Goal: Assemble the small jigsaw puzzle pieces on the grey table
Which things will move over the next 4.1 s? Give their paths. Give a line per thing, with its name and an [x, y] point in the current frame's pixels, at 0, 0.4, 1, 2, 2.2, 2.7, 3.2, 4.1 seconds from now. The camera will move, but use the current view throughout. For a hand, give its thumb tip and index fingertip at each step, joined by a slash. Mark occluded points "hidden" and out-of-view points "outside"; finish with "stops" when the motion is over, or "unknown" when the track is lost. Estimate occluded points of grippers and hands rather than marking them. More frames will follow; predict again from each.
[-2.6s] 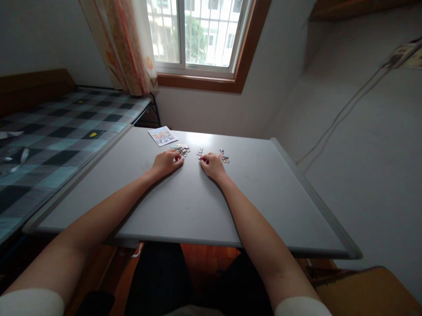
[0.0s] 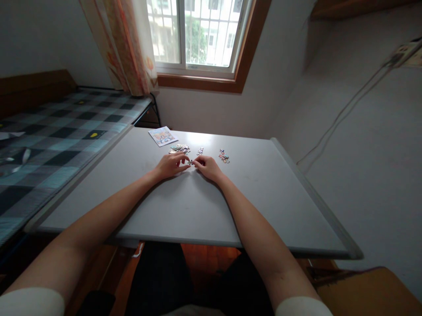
small multicoloured jigsaw piece: [191, 162] [219, 153] [224, 155] hidden hidden hidden hidden hidden
small multicoloured jigsaw piece: hidden hidden hidden [172, 156] [183, 158] [190, 163] stops
left hand: [190, 166]/[188, 163] [183, 161]/[181, 150] [179, 159]/[174, 154] [178, 155]/[176, 155] [187, 160]/[184, 161] [191, 167]/[189, 162] stops
right hand: [193, 162]/[193, 165] [221, 152]/[219, 155] [226, 152]/[226, 156] [215, 154]/[215, 158] [203, 156]/[204, 160] [192, 164]/[192, 167] stops

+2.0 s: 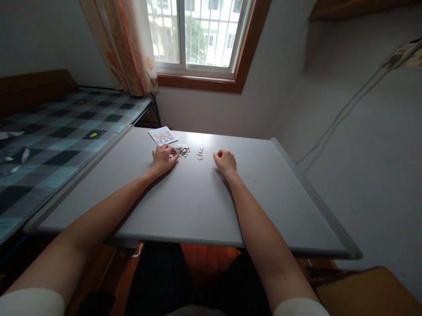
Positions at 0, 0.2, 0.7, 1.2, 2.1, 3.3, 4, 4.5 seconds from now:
small multicoloured jigsaw piece: [172, 156] [183, 158] [190, 162] stops
left hand: [178, 155]/[176, 155] [187, 160]/[183, 161] [191, 166]/[189, 162] [189, 164]/[188, 162] [189, 166]/[187, 165] [186, 164]/[186, 164] stops
right hand: [215, 154]/[215, 158] [203, 156]/[204, 160] [191, 164]/[192, 167] [193, 162]/[193, 165] stops

